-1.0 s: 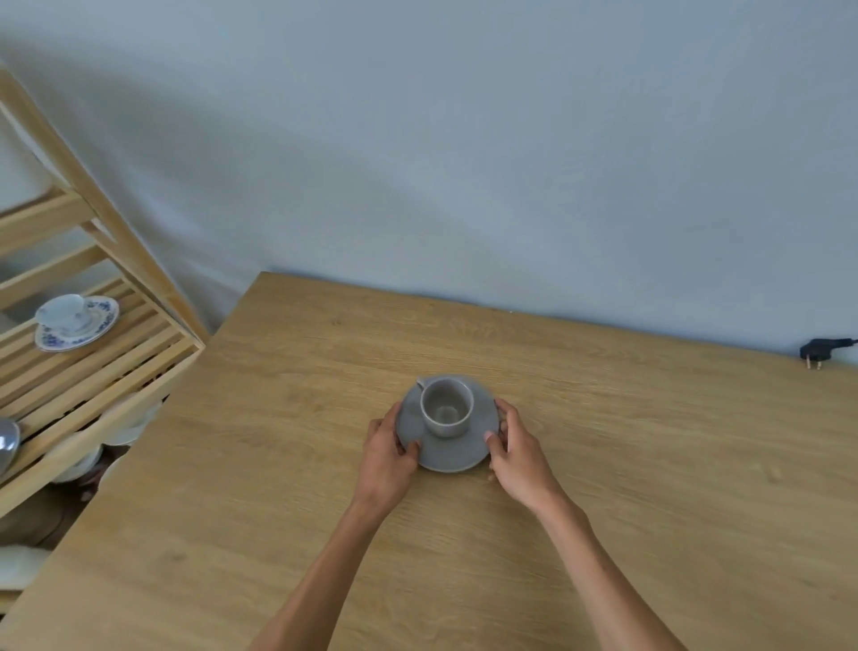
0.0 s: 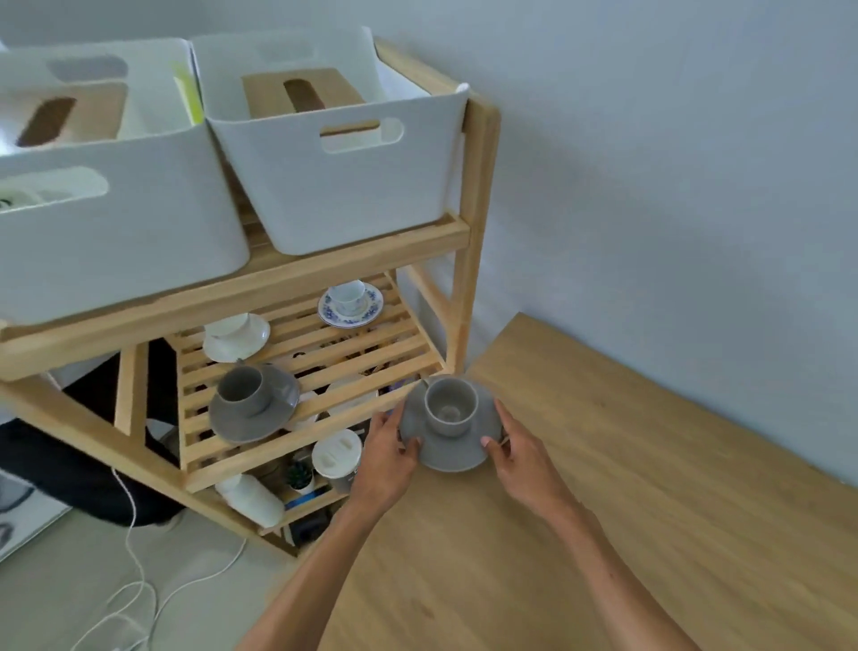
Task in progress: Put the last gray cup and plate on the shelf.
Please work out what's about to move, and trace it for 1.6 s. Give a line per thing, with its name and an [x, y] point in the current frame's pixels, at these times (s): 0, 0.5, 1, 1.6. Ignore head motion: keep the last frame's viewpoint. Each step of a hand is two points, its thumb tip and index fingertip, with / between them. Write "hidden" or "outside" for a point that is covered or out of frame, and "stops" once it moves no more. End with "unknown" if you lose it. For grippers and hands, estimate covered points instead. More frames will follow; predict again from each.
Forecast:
gray cup and saucer: [450, 420] [375, 366] [362, 365] [361, 362]
left hand: [421, 433]/[412, 391] [352, 386]/[346, 350] [338, 382]/[332, 351] [368, 400]/[328, 354]
right hand: [484, 434]/[498, 395] [403, 374]/[413, 341] [386, 374]/[394, 344] [373, 396]/[400, 343]

